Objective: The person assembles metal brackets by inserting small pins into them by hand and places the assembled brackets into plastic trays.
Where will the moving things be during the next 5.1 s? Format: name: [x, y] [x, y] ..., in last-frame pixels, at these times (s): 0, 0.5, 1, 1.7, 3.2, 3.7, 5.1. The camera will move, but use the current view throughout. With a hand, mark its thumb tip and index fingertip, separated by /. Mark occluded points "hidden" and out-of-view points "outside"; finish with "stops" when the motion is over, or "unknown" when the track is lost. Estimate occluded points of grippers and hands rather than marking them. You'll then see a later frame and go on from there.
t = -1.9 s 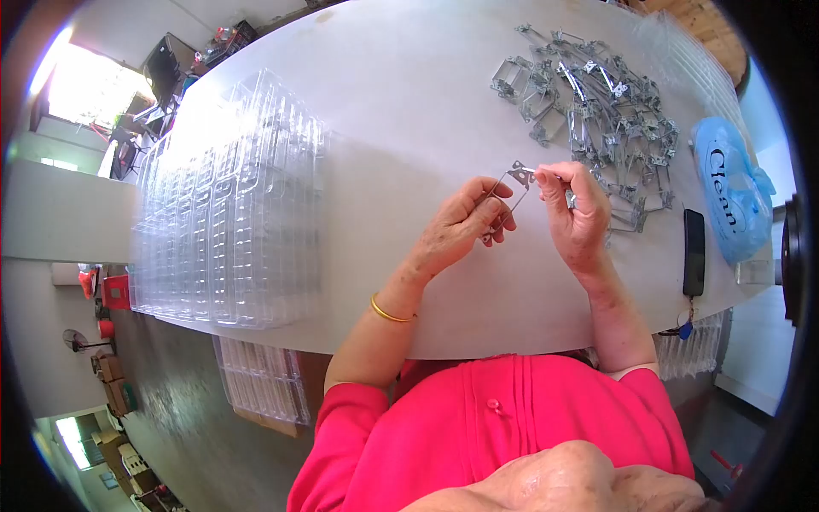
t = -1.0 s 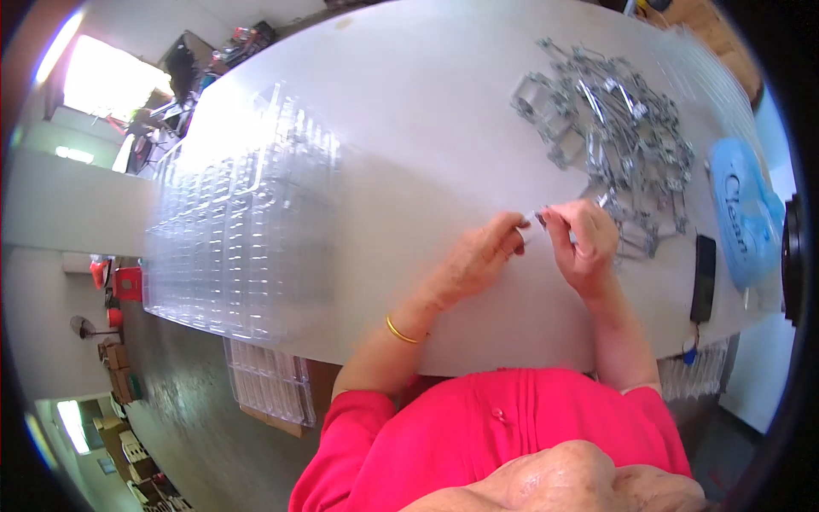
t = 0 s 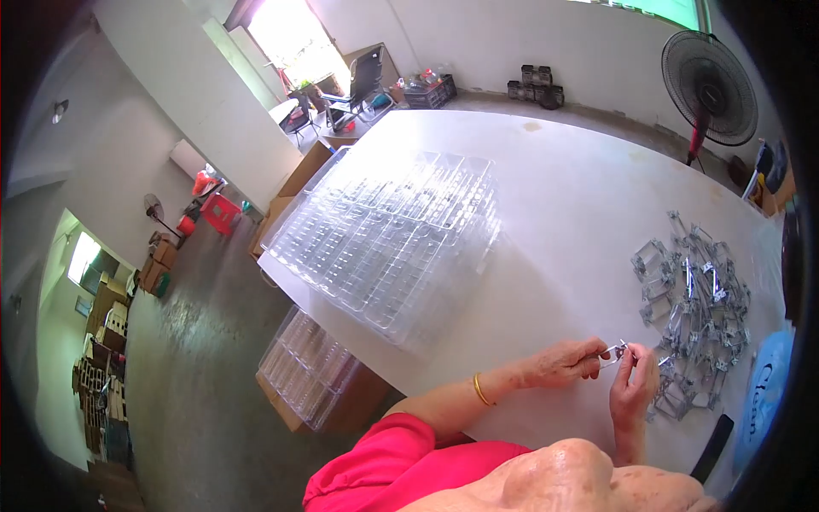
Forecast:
thin metal rod: [630, 349] [622, 350] [623, 347] [649, 346] hidden [649, 347] [632, 358]
left hand: [601, 363]/[604, 359] [601, 366]/[600, 376] [595, 367]/[601, 356] [600, 350]/[609, 337] [586, 379]/[606, 353] [600, 377]/[615, 364] [600, 364]/[613, 347]
right hand: [632, 352]/[633, 349] [627, 354]/[629, 350] [622, 355]/[619, 343] [646, 351]/[653, 344] [616, 357]/[609, 355] [643, 347]/[646, 344] [631, 364]/[638, 364]

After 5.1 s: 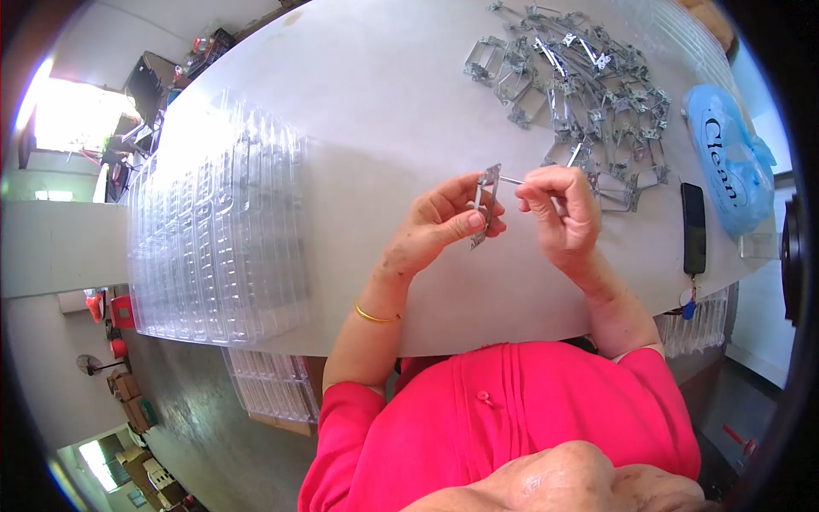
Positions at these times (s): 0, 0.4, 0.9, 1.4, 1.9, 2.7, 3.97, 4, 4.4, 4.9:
grey metal bracket: [485, 205] [452, 177] [474, 201] [482, 199] [480, 202] [487, 206] [476, 196] [476, 196] [477, 198] [486, 200]
thin metal rod: [522, 184] [501, 215] [512, 196] [523, 175] [522, 178] [510, 181] [522, 173] [522, 173] [523, 175] [512, 176]
left hand: [482, 214]/[492, 180] [454, 196]/[450, 147] [449, 185]/[472, 184] [459, 187]/[478, 202] [470, 196]/[479, 207] [493, 224]/[485, 222] [459, 193]/[465, 205] [459, 194]/[465, 205] [467, 201]/[469, 214] [484, 219]/[477, 226]
right hand: [526, 192]/[535, 187] [504, 190]/[504, 203] [509, 192]/[520, 191] [528, 180]/[532, 173] [520, 180]/[536, 181] [510, 178]/[517, 193] [528, 179]/[537, 179] [528, 179]/[537, 179] [526, 177]/[539, 184] [520, 171]/[523, 202]

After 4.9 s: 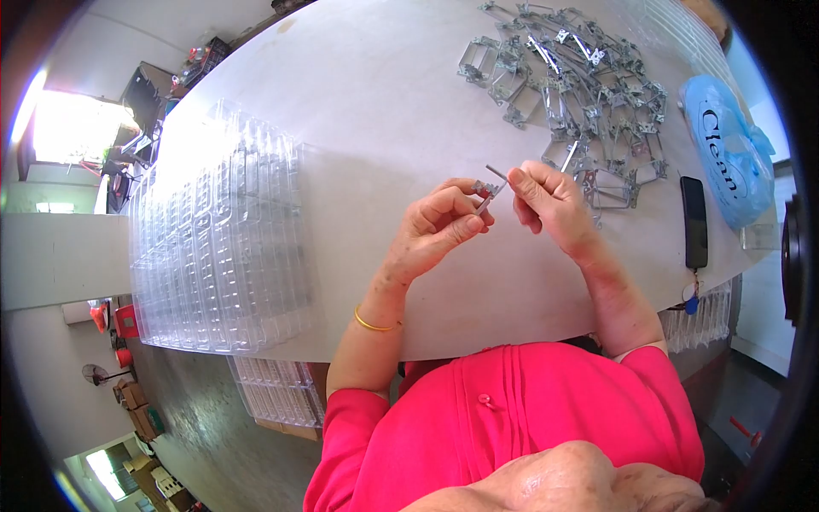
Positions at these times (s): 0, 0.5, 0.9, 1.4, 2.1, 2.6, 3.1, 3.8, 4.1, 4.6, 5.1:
grey metal bracket: [482, 202] [505, 237] [478, 206] [476, 204] [464, 194] [482, 206] [476, 201] [387, 212] [138, 303] [133, 305] [140, 298]
thin metal rod: [507, 178] [523, 191] [519, 175] [519, 187] [513, 221] hidden hidden hidden hidden [485, 238] [484, 237]
left hand: [480, 222]/[474, 229] [498, 256]/[485, 259] [464, 205]/[467, 218] [474, 211]/[471, 223] [470, 211]/[472, 200] [454, 193]/[454, 187] [475, 212]/[460, 216] [371, 251]/[352, 267] [138, 313]/[143, 325] [130, 312]/[132, 322] [136, 303]/[139, 312]
right hand: [515, 172]/[519, 203] [525, 172]/[518, 183] [528, 178]/[535, 174] [516, 190]/[529, 189] [504, 190]/[503, 196] [494, 293]/[499, 293] [496, 299]/[502, 294] [477, 251]/[477, 251] [474, 242]/[476, 242] [470, 215]/[470, 217] [470, 212]/[470, 215]

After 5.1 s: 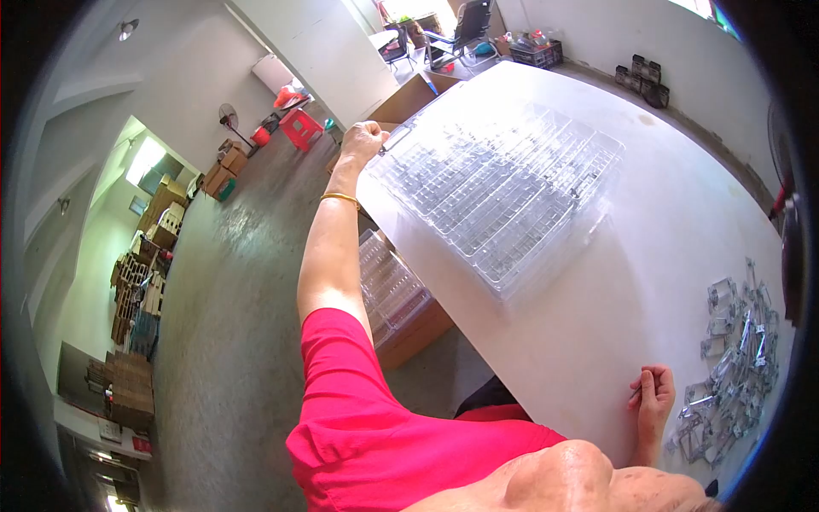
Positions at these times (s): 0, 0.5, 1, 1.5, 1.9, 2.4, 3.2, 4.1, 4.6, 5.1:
grey metal bracket: [684, 430] [684, 430] [684, 430] [684, 430] [684, 430] [684, 430] [688, 438] [649, 334] [644, 355] [642, 364]
thin metal rod: [639, 390] [639, 390] [639, 389] [639, 388] [643, 379] hidden hidden [657, 368] [681, 372] [679, 377]
left hand: [391, 134]/[382, 140] [394, 137]/[384, 141] [395, 140]/[386, 143] [339, 174]/[337, 172] [348, 211]/[346, 203] [684, 391]/[693, 386] [690, 440]/[690, 445] [664, 314]/[657, 328] [660, 340]/[663, 346] [661, 357]/[661, 355]

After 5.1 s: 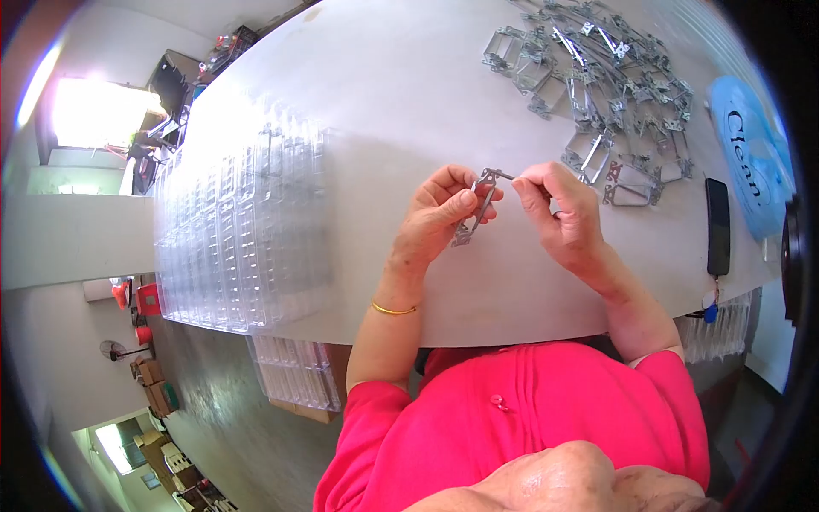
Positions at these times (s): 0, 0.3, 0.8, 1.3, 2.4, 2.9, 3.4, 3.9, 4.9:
grey metal bracket: [476, 206] [479, 210] [479, 209] [486, 214] [492, 207] [510, 236] [487, 210] [492, 215] [510, 243]
left hand: [471, 190]/[477, 184] [479, 194]/[481, 186] [482, 202]/[480, 184] [493, 211]/[494, 191] [504, 213]/[497, 199] [520, 255]/[518, 232] [474, 198]/[502, 192] [494, 216]/[504, 194] [518, 266]/[523, 235]
right hand: [524, 185]/[529, 187] [521, 190]/[527, 189] [520, 193]/[527, 192] [519, 192]/[523, 192] [519, 182]/[528, 183] [523, 183]/[524, 185] [537, 177]/[544, 168] [530, 175]/[548, 193] [528, 179]/[526, 194]

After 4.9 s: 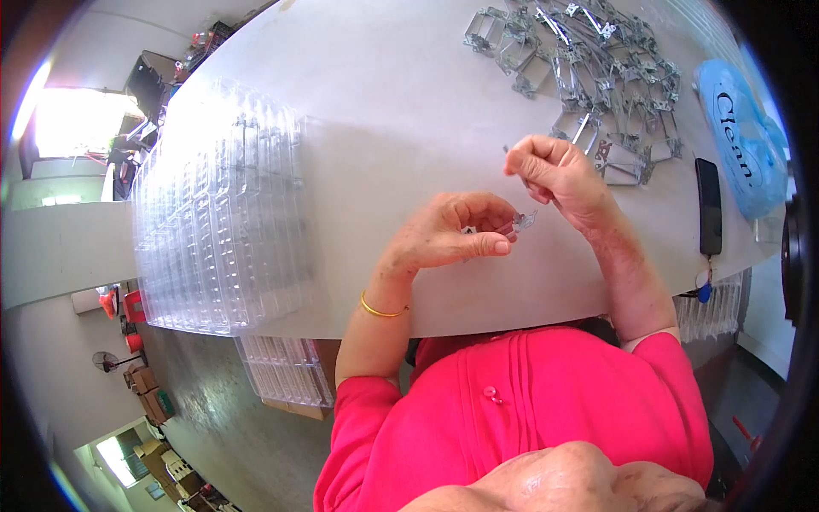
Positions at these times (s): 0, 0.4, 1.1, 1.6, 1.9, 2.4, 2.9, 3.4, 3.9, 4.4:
grey metal bracket: [498, 227] [473, 193] [481, 195] [448, 158] [467, 165] [474, 181] [462, 172] [467, 156] [416, 46] [425, 72]
thin metal rod: [516, 166] [517, 156] [512, 173] [521, 153] [525, 142] [518, 148] [522, 148] [522, 137] outside [474, 7]
left hand: [509, 249]/[512, 218] [461, 177]/[490, 174] [480, 197]/[488, 173] [450, 177]/[435, 131] [479, 191]/[458, 144] [451, 167]/[467, 163] [450, 165]/[466, 170] [456, 144]/[472, 155] [395, 35]/[415, 52] [407, 61]/[424, 82]
right hand: [515, 159]/[514, 174] [522, 157]/[522, 152] [508, 173]/[517, 192] [509, 152]/[501, 165] [525, 139]/[516, 150] [514, 153]/[520, 153] [524, 153]/[515, 141] [525, 138]/[522, 138] outside [493, 10]/[489, 3]

